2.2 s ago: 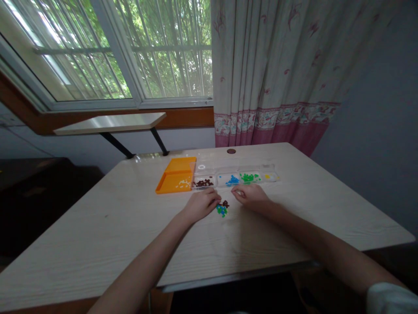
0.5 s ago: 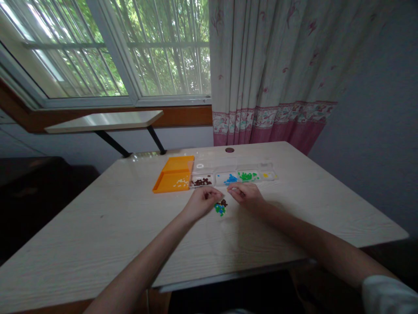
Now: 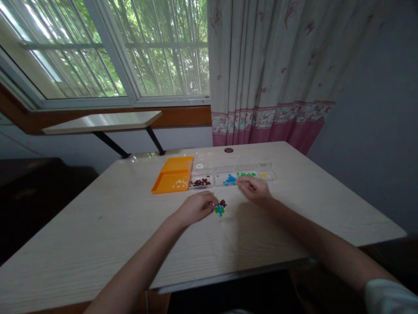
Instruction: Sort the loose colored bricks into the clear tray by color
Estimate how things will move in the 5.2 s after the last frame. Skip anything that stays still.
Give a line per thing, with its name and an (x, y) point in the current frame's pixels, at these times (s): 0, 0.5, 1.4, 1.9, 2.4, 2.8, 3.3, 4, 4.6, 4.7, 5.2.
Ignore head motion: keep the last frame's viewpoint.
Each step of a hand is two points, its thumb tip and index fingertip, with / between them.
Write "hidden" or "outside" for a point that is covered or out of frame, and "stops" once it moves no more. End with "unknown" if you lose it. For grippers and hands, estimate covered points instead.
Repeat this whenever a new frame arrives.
left hand: (214, 207)/(220, 207) (216, 207)/(219, 209) (219, 192)/(217, 194) (223, 197)/(221, 198) (221, 194)/(220, 196) (210, 189)/(210, 189) (210, 190)/(211, 189) (182, 183)/(181, 184) (220, 200)/(221, 199) (225, 202)/(226, 202) (225, 202)/(226, 202)
right hand: (239, 184)/(237, 183) (241, 182)/(239, 181) (240, 181)/(238, 180) (225, 197)/(224, 196) (227, 197)/(225, 196) (231, 209)/(224, 209) (232, 210)/(226, 211) (231, 206)/(227, 208) (227, 200)/(227, 201) stops

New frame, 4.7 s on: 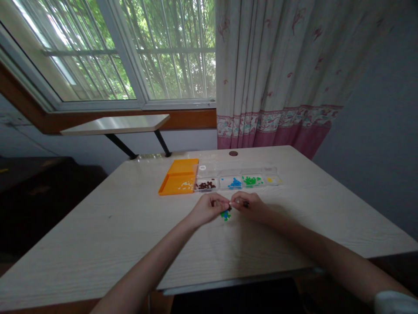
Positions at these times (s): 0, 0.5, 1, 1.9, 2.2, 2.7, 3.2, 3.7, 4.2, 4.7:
left hand: (231, 206)/(231, 205) (231, 206)/(232, 205) (232, 205)/(231, 208) (221, 201)/(224, 202) (229, 206)/(229, 202) (229, 204)/(229, 201) (206, 187)/(205, 186) (184, 184)/(185, 181) (226, 204)/(227, 200) (226, 204)/(227, 201)
right hand: (233, 204)/(233, 205) (232, 206)/(232, 205) (233, 205)/(231, 205) (244, 190)/(242, 190) (233, 203)/(232, 202) (233, 202)/(231, 202) (236, 209)/(232, 208) (235, 208)/(232, 207) (232, 203)/(231, 202) (230, 203)/(229, 202)

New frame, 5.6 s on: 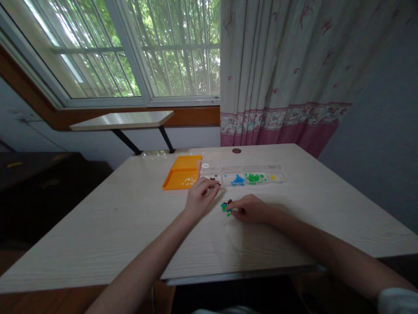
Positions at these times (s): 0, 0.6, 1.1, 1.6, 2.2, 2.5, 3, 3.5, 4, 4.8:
small blue brick: hidden hidden hidden (230, 198) (230, 197) (231, 197) (246, 184) (245, 184) (242, 179) hidden
left hand: (218, 188)/(219, 184) (210, 180)/(209, 179) (205, 179)/(204, 177) (229, 203)/(231, 201) (231, 200)/(229, 202) (230, 199)/(229, 201) (222, 209)/(227, 206) (225, 210)/(229, 211) (225, 210)/(228, 209) (226, 203)/(228, 203)
right hand: (236, 213)/(227, 210) (237, 211)/(226, 208) (234, 210)/(229, 207) (232, 202)/(231, 200) (233, 200)/(230, 195) (233, 200)/(232, 196) (247, 185)/(245, 182) (245, 185)/(243, 182) (243, 181)/(242, 178) (235, 204)/(232, 202)

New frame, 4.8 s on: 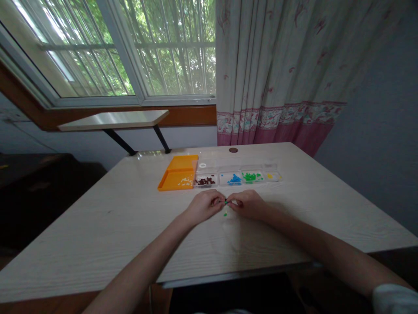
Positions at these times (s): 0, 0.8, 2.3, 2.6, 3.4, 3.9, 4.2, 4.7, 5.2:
small green brick: (225, 215) hidden (223, 196) (225, 196) (227, 196) (241, 182) (242, 183) (243, 181) hidden
left hand: (222, 204)/(224, 203) (227, 214)/(226, 211) (223, 197)/(223, 197) (226, 197)/(220, 195) (227, 200)/(222, 199) (225, 210)/(228, 211) stops
right hand: (231, 204)/(228, 202) (239, 186)/(238, 186) (245, 183)/(242, 180) (229, 199)/(226, 196) (230, 198)/(227, 195) (242, 184)/(240, 181) (242, 184)/(240, 181) (243, 182)/(240, 180) (261, 174)/(259, 172)

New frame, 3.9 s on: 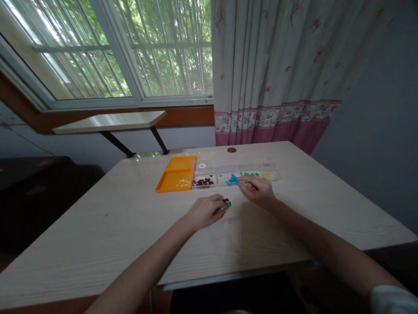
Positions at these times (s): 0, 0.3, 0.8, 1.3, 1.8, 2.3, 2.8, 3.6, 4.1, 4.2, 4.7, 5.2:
left hand: (224, 210)/(227, 211) (224, 211)/(226, 211) (225, 211)/(227, 212) (225, 211)/(227, 212) (224, 204)/(225, 205) (224, 204)/(226, 203) (220, 195)/(220, 194) (213, 189)/(214, 187) (182, 178)/(181, 178) (183, 179)/(182, 178) (223, 201)/(225, 200) (224, 201)/(226, 201)
right hand: (240, 183)/(238, 181) (240, 183)/(238, 181) (241, 182)/(238, 180) (260, 174)/(258, 172) (232, 202)/(229, 201) (231, 203)/(230, 202) (234, 205)/(232, 205) (237, 208)/(233, 208) (237, 208)/(234, 209) (237, 207)/(233, 207) (231, 199)/(231, 199) (229, 200)/(229, 199)

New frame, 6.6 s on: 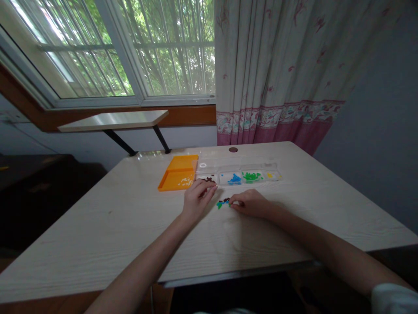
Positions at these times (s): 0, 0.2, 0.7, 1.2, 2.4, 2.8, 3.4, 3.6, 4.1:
small green brick: hidden hidden hidden hidden hidden (227, 198) (226, 199) (227, 196) (242, 183)
left hand: (215, 188)/(216, 187) (215, 188)/(216, 187) (216, 188)/(216, 187) (192, 178)/(191, 179) (226, 203)/(224, 200) (224, 201)/(224, 199) (226, 202)/(224, 200) (222, 199)/(222, 196) (216, 209)/(223, 202)
right hand: (234, 206)/(230, 204) (234, 205)/(230, 203) (233, 204)/(230, 203) (234, 203)/(230, 202) (228, 199)/(228, 200) (231, 200)/(228, 198) (230, 201)/(228, 200) (232, 198)/(229, 197) (243, 184)/(241, 183)

